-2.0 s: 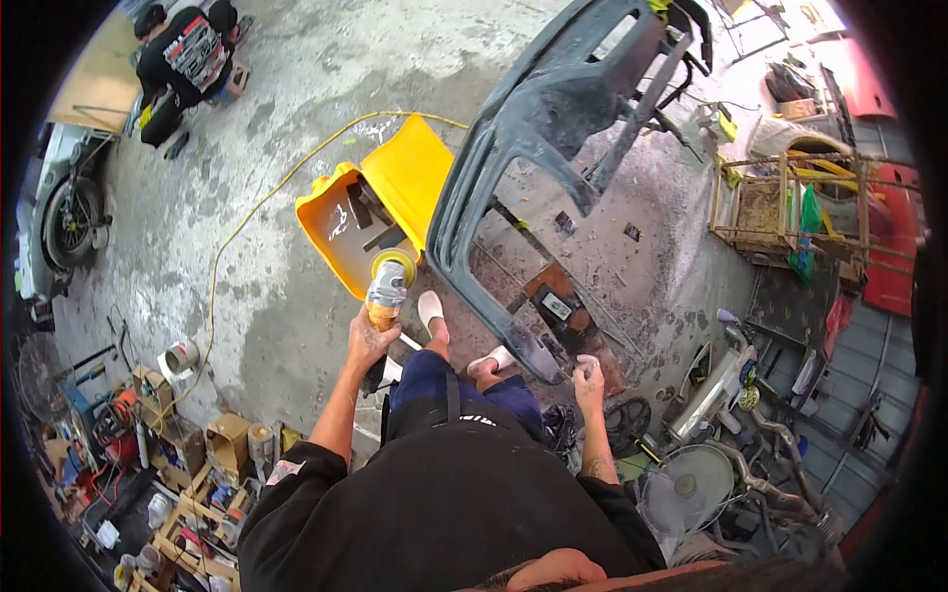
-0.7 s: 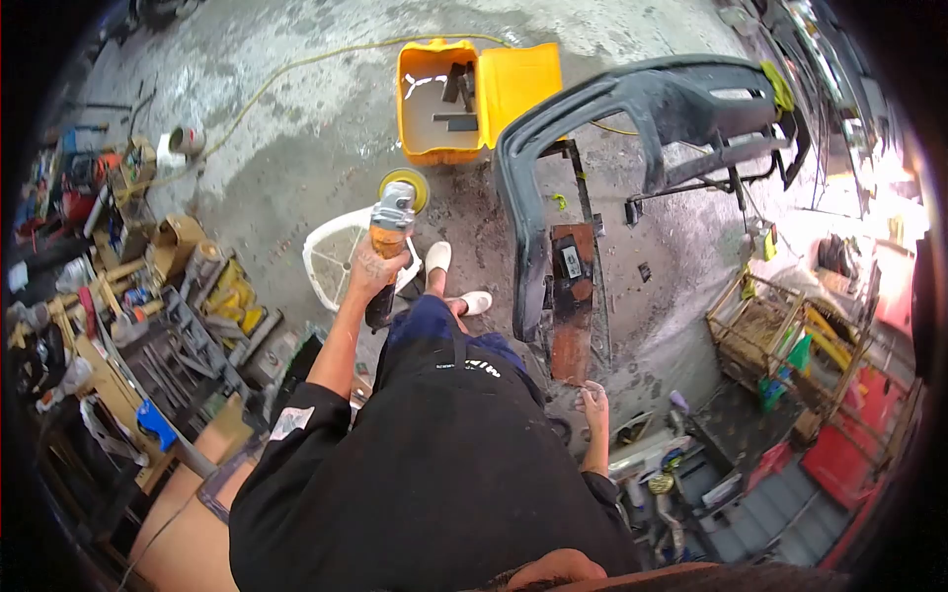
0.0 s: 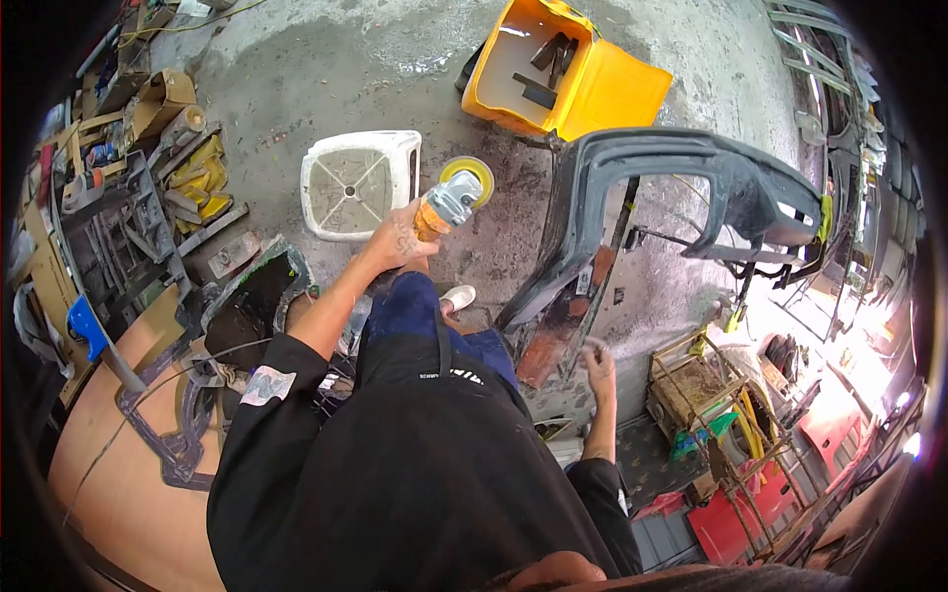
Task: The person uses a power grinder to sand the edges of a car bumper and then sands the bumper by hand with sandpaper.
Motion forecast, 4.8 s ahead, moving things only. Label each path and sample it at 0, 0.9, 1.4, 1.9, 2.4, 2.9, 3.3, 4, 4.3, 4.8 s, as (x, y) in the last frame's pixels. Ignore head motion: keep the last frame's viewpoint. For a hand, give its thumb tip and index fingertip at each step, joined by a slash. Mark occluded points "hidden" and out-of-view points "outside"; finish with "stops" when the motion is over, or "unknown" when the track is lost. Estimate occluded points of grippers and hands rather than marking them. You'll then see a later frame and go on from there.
orange and silver angle grinder with yellow disc: (443, 209) (445, 341) (444, 275) (433, 266) (467, 271) (496, 256) (504, 258) stops
left hand: (437, 242)/(433, 210) (451, 368)/(443, 339) (441, 297)/(439, 272) (427, 286)/(425, 266) (460, 289)/(460, 267) (487, 280)/(490, 257) (496, 281)/(500, 262) stops
right hand: (585, 349)/(586, 339) (551, 400)/(550, 390) (543, 303)/(568, 294) (517, 306)/(554, 296) (526, 309)/(556, 297) (512, 308)/(548, 296) (510, 304)/(537, 292) (507, 307)/(545, 294) stops

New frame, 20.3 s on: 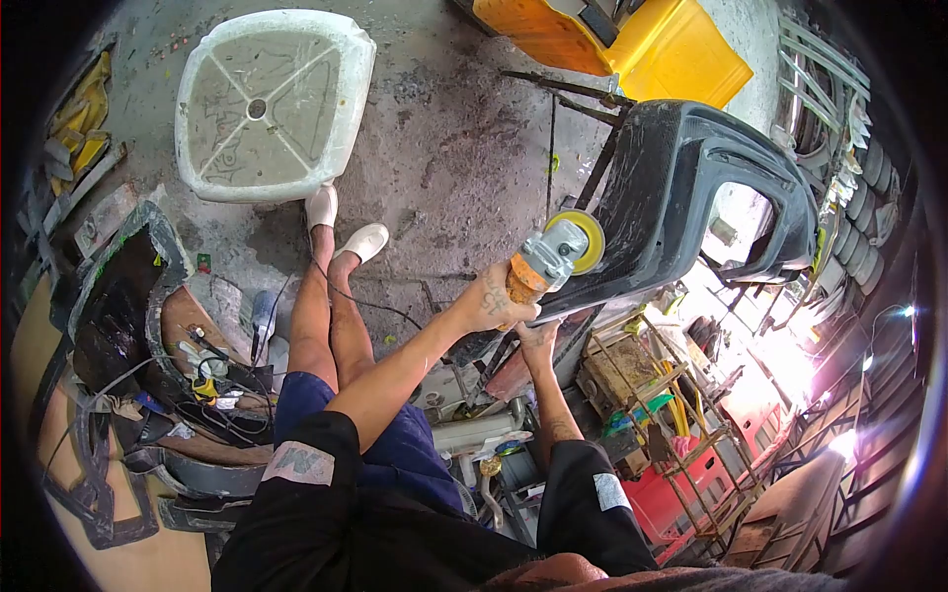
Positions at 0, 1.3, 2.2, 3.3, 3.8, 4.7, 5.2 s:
orange and silver angle grinder with yellow disc: (541, 265) (543, 259) (544, 262) (519, 262) (539, 265) (566, 260) (567, 262)
left hand: (534, 312)/(538, 278) (535, 309)/(539, 276) (537, 311)/(543, 276) (514, 310)/(516, 284) (533, 315)/(534, 281) (553, 310)/(553, 270) (553, 313)/(553, 280)

